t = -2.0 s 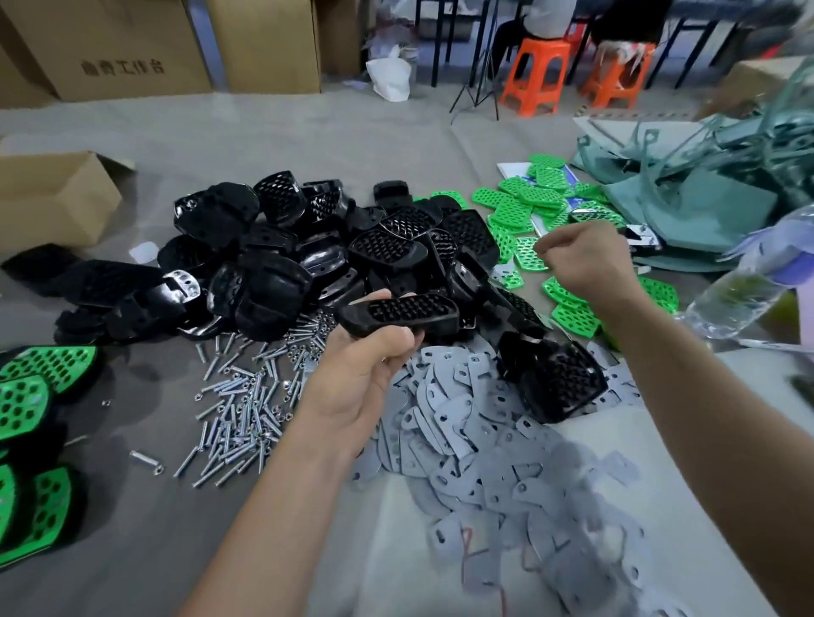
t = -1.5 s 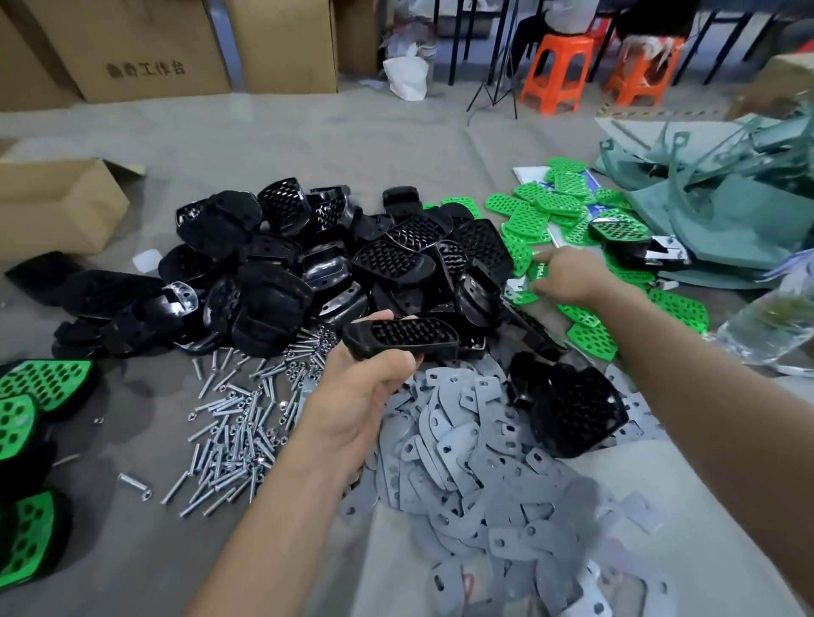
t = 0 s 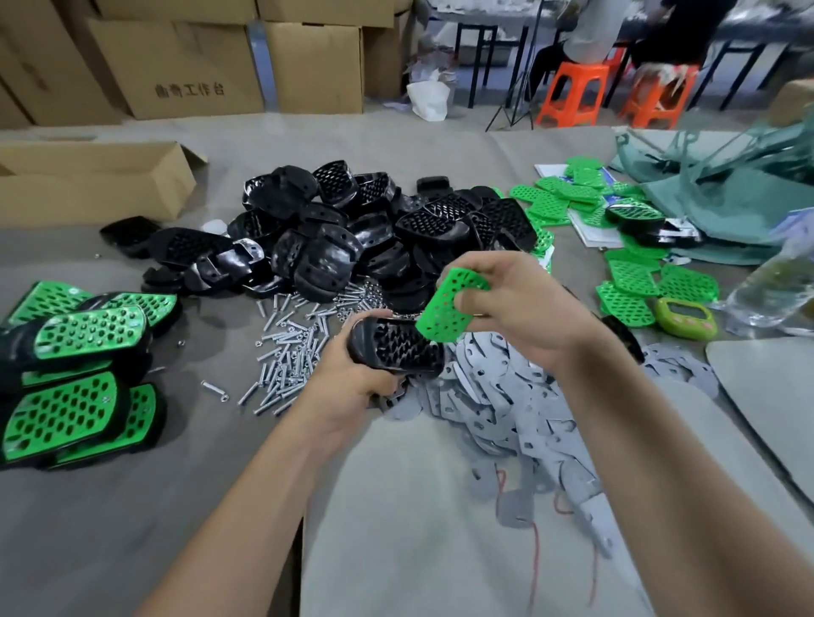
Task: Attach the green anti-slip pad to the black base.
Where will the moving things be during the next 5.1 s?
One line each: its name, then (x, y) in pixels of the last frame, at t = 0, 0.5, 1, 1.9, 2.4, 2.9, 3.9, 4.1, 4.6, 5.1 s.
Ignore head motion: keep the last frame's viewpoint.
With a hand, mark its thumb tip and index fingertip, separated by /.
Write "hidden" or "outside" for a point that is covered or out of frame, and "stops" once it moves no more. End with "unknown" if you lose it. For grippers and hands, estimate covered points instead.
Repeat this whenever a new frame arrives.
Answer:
black plastic base: (396, 346) (398, 346) (399, 328) (402, 335) (402, 346) (397, 349) (380, 346) (379, 350) (385, 352) (388, 352)
green perforated anti-slip pad: (450, 305) (437, 325) (417, 331) (418, 344) (416, 355) (415, 363) (392, 350) stops
left hand: (393, 398)/(397, 318) (381, 376)/(400, 327) (391, 359)/(405, 309) (397, 340)/(405, 314) (392, 340)/(403, 319) (400, 337)/(402, 335) (388, 325)/(379, 313) (386, 330)/(377, 313) (396, 343)/(390, 338) (397, 331)/(403, 311)
right hand: (455, 305)/(440, 289) (433, 319)/(429, 284) (412, 322)/(420, 299) (408, 339)/(414, 313) (404, 342)/(405, 321) (406, 326)/(398, 320) (405, 342)/(396, 317) (404, 348)/(398, 322) (400, 351)/(390, 315) (410, 357)/(402, 322)

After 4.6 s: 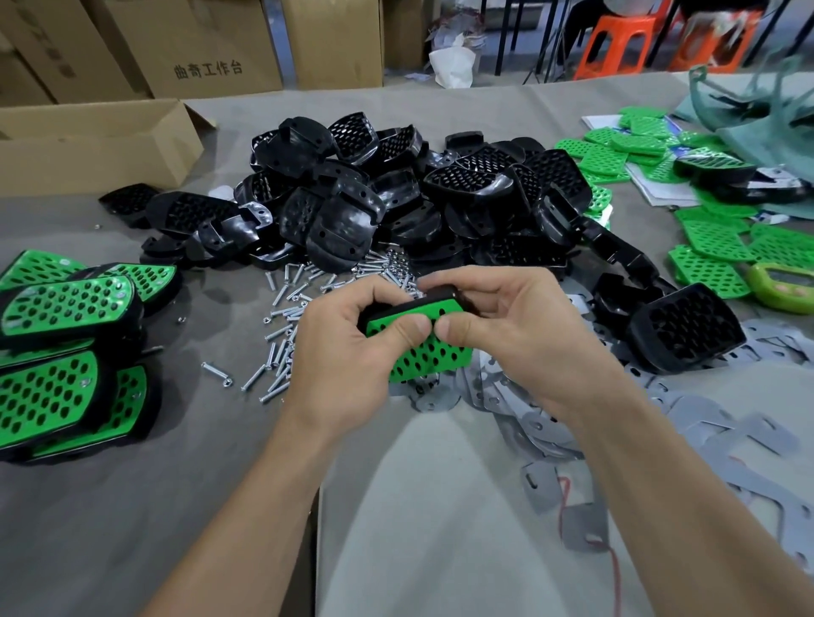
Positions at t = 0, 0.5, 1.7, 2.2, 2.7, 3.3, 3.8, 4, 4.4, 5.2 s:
black plastic base: (413, 328) (418, 328) (426, 345) (418, 348) (411, 356) (381, 335) (396, 326) (397, 332) (394, 346) (400, 343)
green perforated anti-slip pad: (421, 340) (420, 333) (429, 330) (419, 337) (410, 351) (374, 328) (389, 324) (393, 325) (391, 338) (397, 329)
left hand: (427, 317)/(420, 309) (429, 301)/(436, 276) (419, 360)/(426, 287) (415, 367)/(408, 290) (401, 393)/(407, 311) (390, 374)/(386, 317) (404, 366)/(376, 280) (386, 368)/(392, 306) (380, 387)/(394, 317) (395, 378)/(391, 315)
right hand: (432, 326)/(420, 281) (445, 335)/(436, 289) (445, 313)/(438, 295) (438, 349)/(421, 293) (440, 388)/(419, 325) (404, 340)/(390, 319) (426, 330)/(417, 318) (423, 343)/(409, 323) (422, 357)/(392, 327) (423, 340)/(392, 327)

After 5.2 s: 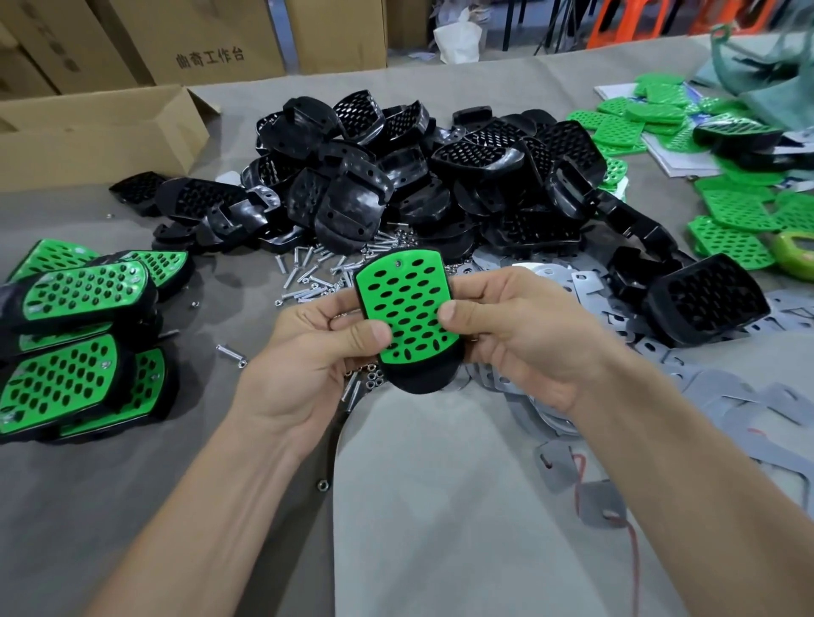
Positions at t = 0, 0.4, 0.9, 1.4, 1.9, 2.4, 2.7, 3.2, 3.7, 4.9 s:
black plastic base: (411, 321) (402, 304) (399, 312) (392, 314) (385, 319) (390, 343) (397, 339) (391, 329) (405, 334) (378, 376)
green perforated anti-slip pad: (408, 307) (401, 292) (398, 299) (389, 306) (385, 315) (390, 335) (395, 329) (388, 317) (403, 338) (373, 367)
left hand: (407, 354)/(401, 293) (393, 319)/(374, 262) (364, 300)/(354, 264) (351, 283)/(384, 283) (345, 263)/(388, 280) (360, 274)/(392, 302) (359, 274)/(407, 291) (341, 264)/(402, 279) (383, 301)/(397, 279) (380, 306)/(381, 326)
right hand: (434, 317)/(403, 304) (427, 314)/(402, 300) (424, 318)/(399, 306) (418, 322)/(395, 311) (410, 326)/(387, 314) (407, 362)/(388, 274) (419, 356)/(394, 283) (404, 349)/(386, 273) (429, 356)/(392, 284) (393, 365)/(367, 323)

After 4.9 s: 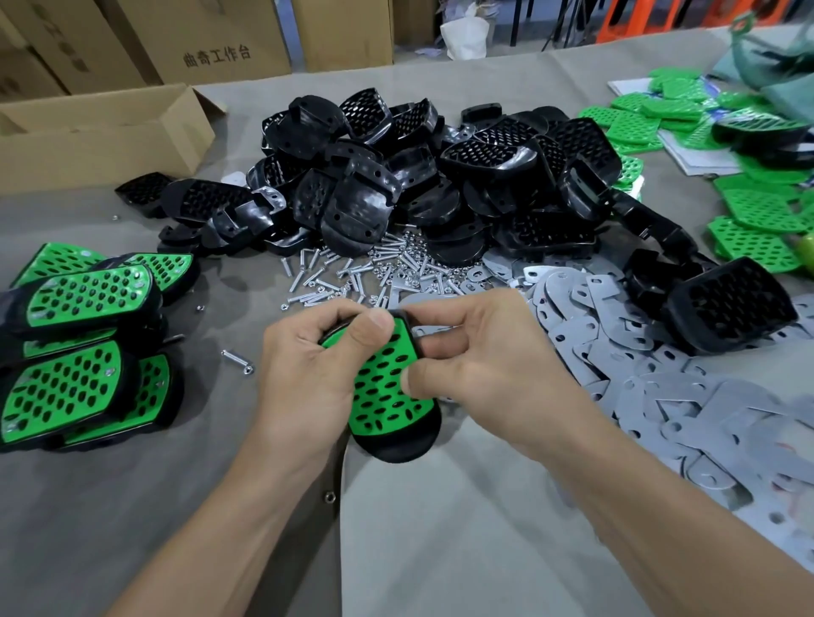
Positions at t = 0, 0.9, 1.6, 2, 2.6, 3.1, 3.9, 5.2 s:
black plastic base: (387, 387) (414, 355) (414, 326) (414, 305) (410, 293) (408, 309) (385, 342) (390, 318)
green perforated anti-slip pad: (382, 377) (412, 345) (416, 321) (421, 297) (414, 287) (416, 309) (396, 357) (394, 323)
left hand: (389, 314)/(390, 334) (389, 314)/(406, 302) (421, 317)/(421, 286) (397, 335)/(403, 296) (432, 333)/(404, 263) (424, 355)/(409, 276) (402, 316)/(385, 326) (316, 256)/(354, 311)
right hand: (403, 375)/(375, 330) (421, 340)/(408, 307) (435, 310)/(422, 295) (449, 290)/(430, 288) (443, 279)/(422, 280) (435, 284)/(418, 292) (409, 329)/(396, 333) (404, 340)/(391, 322)

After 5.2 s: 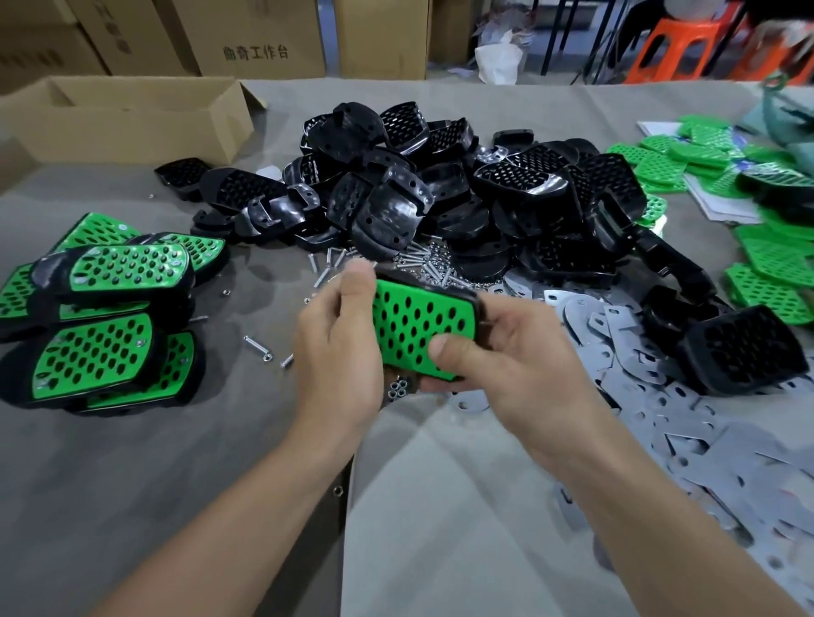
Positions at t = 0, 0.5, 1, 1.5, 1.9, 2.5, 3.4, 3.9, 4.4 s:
black plastic base: (417, 323) (402, 351) (399, 347) (419, 334) (419, 340) (356, 295) (387, 306) (404, 317) (405, 329)
green perforated anti-slip pad: (421, 328) (411, 362) (410, 363) (427, 346) (428, 351) (366, 303) (390, 312) (412, 330) (414, 342)
small silver screw: hidden hidden hidden hidden hidden hidden (455, 247) (428, 288) (430, 296)
left hand: (357, 255)/(383, 312) (406, 266)/(359, 320) (416, 274)/(364, 326) (410, 289)/(425, 317) (404, 284)/(420, 307) (351, 278)/(361, 268) (343, 276)/(382, 274) (373, 280)/(406, 285) (390, 287)/(419, 295)
right hand: (427, 346)/(417, 327) (403, 425)/(382, 382) (402, 418)/(388, 376) (427, 366)/(407, 338) (431, 385)/(405, 343) (495, 281)/(481, 278) (465, 253)/(460, 258) (443, 280)/(426, 281) (440, 298)/(433, 298)

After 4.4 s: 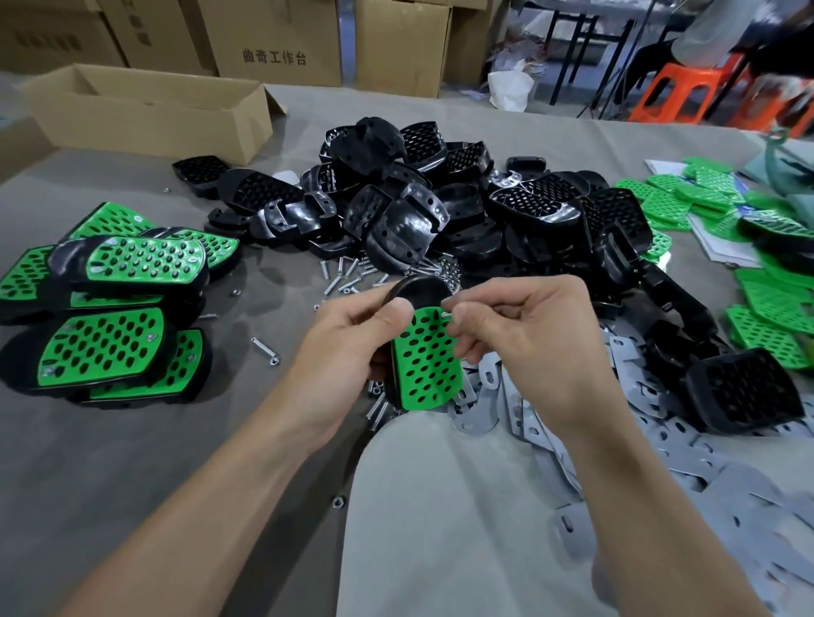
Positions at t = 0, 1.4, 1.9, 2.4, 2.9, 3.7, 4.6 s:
black plastic base: (418, 343) (416, 332) (413, 334) (411, 332) (406, 324) (422, 346) (392, 321)
green perforated anti-slip pad: (426, 357) (424, 346) (422, 349) (426, 348) (428, 325) (425, 363) (396, 332)
small silver screw: (445, 313) (445, 303) (440, 304) (445, 314) (443, 315) (440, 316) (405, 291)
left hand: (407, 302)/(434, 311) (416, 294)/(435, 287) (417, 305)/(437, 298) (415, 323)/(431, 278) (417, 322)/(422, 274) (413, 317)/(436, 296) (371, 296)/(394, 297)
right hand: (454, 316)/(449, 315) (456, 304)/(455, 299) (451, 309)/(449, 313) (451, 319)/(455, 320) (450, 311)/(450, 326) (445, 317)/(454, 289) (510, 291)/(492, 286)

